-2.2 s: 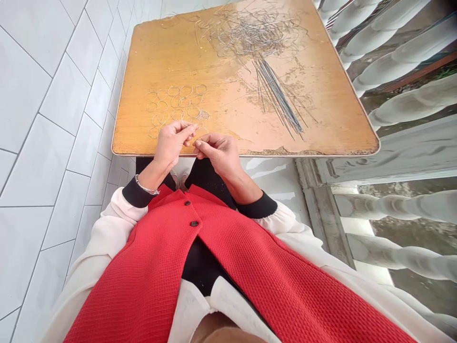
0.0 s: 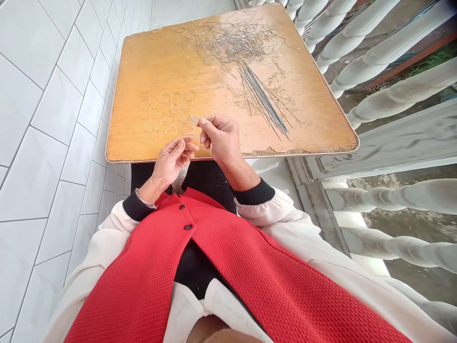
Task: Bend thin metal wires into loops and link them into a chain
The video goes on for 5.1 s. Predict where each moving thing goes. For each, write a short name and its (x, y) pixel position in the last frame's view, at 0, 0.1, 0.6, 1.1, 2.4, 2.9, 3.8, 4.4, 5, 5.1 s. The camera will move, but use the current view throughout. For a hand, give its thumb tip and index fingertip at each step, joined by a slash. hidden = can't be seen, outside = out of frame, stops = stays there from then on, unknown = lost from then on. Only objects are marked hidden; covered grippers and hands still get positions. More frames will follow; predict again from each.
thin wire bent into a double loop: (198, 136) (198, 136) (197, 137) (192, 142) (187, 134) (189, 140) (189, 142) (189, 141) (191, 131) (192, 129)
right hand: (195, 113)/(198, 130) (193, 114)/(198, 130) (194, 114)/(196, 130) (184, 125)/(191, 135) (193, 134)/(193, 143) (195, 137)/(194, 144) (190, 139)/(191, 146) (190, 140)/(191, 147) (187, 131)/(191, 137) (190, 128)/(193, 137)

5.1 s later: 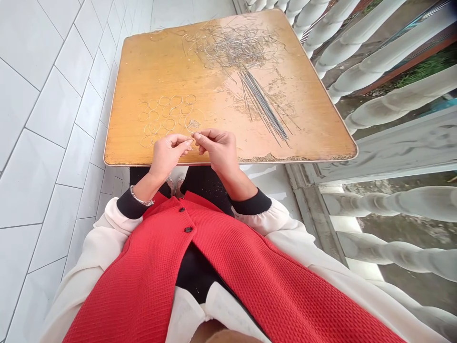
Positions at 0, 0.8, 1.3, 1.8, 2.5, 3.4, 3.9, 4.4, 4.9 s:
thin wire bent into a double loop: (192, 133) (201, 131) (221, 124) (221, 123) (211, 145) (210, 146) (224, 144) (215, 137) (212, 140)
left hand: (192, 142)/(192, 146) (196, 135)/(195, 134) (175, 125)/(180, 122) (185, 130)/(193, 123) (195, 154)/(203, 148) (204, 155)/(206, 154) (219, 141)/(218, 147) (189, 131)/(203, 126) (190, 154)/(195, 141)
right hand: (190, 132)/(193, 142) (202, 130)/(202, 127) (233, 125)/(227, 123) (225, 128)/(220, 125) (235, 161)/(228, 152) (216, 152)/(211, 145) (217, 145)/(212, 150) (236, 138)/(233, 137) (206, 162)/(206, 142)

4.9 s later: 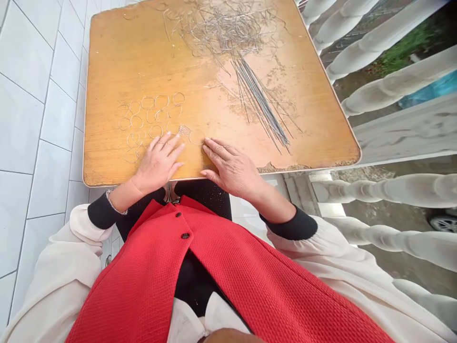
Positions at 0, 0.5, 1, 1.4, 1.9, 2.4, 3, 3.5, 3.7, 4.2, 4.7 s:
thin wire bent into a double loop: (203, 145) (189, 129) (189, 132) (187, 133) (185, 132) (185, 130) (188, 121) stops
left hand: (180, 163)/(184, 147) (180, 163)/(180, 148) (171, 157)/(171, 136) (171, 163)/(176, 146) (163, 160)/(173, 148) (167, 163)/(178, 154) (170, 159)/(182, 147) (192, 171)/(198, 153) (196, 170)/(200, 152) (196, 170)/(201, 151) (156, 129)/(161, 117)
right hand: (198, 171)/(197, 147) (179, 155)/(189, 133) (186, 150)/(191, 128) (189, 159)/(185, 136) (201, 144)/(184, 138) (200, 150)/(184, 150) (210, 98)/(196, 96) (188, 104)/(174, 105) (189, 101)/(173, 103) (190, 92)/(169, 96) (184, 119)/(169, 118)

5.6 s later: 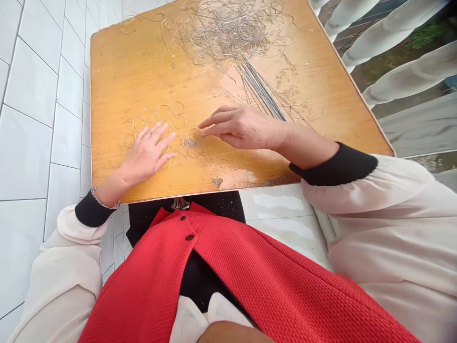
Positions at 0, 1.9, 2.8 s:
left hand: (174, 156)/(176, 137) (159, 144)/(159, 132) (164, 148)/(165, 136)
right hand: (214, 133)/(194, 138) (227, 28)/(225, 40) outside

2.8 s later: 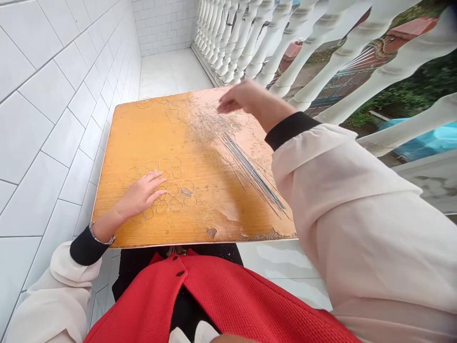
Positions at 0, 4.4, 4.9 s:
long thin curved metal wire: hidden (199, 106) (181, 64)
left hand: (164, 191)/(166, 180) (195, 105)/(194, 104) (172, 57)/(169, 55)
right hand: (222, 94)/(225, 83) (214, 108)/(211, 111) (206, 114)/(203, 110)

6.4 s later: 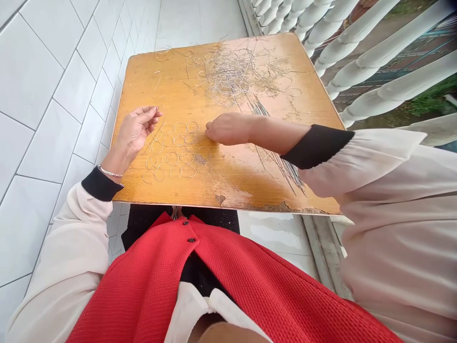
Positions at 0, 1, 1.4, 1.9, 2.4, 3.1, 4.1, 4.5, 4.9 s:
long thin curved metal wire: (158, 112) (156, 104) (158, 110) (157, 112) (170, 115) (202, 121) (204, 107) (201, 112) (199, 110)
left hand: (156, 109)/(154, 110) (154, 98)/(147, 98) (156, 106)/(150, 106) (154, 106)/(150, 107) (167, 108)/(166, 112) (204, 117)/(194, 121) (204, 107)/(201, 108) stops
right hand: (214, 134)/(216, 140) (208, 140)/(207, 142) (205, 142)/(208, 144) (218, 109)/(225, 111) (209, 117)/(206, 123) (200, 130)/(199, 135) (206, 102)/(208, 112) (212, 105)/(206, 111) (217, 107)/(203, 112)

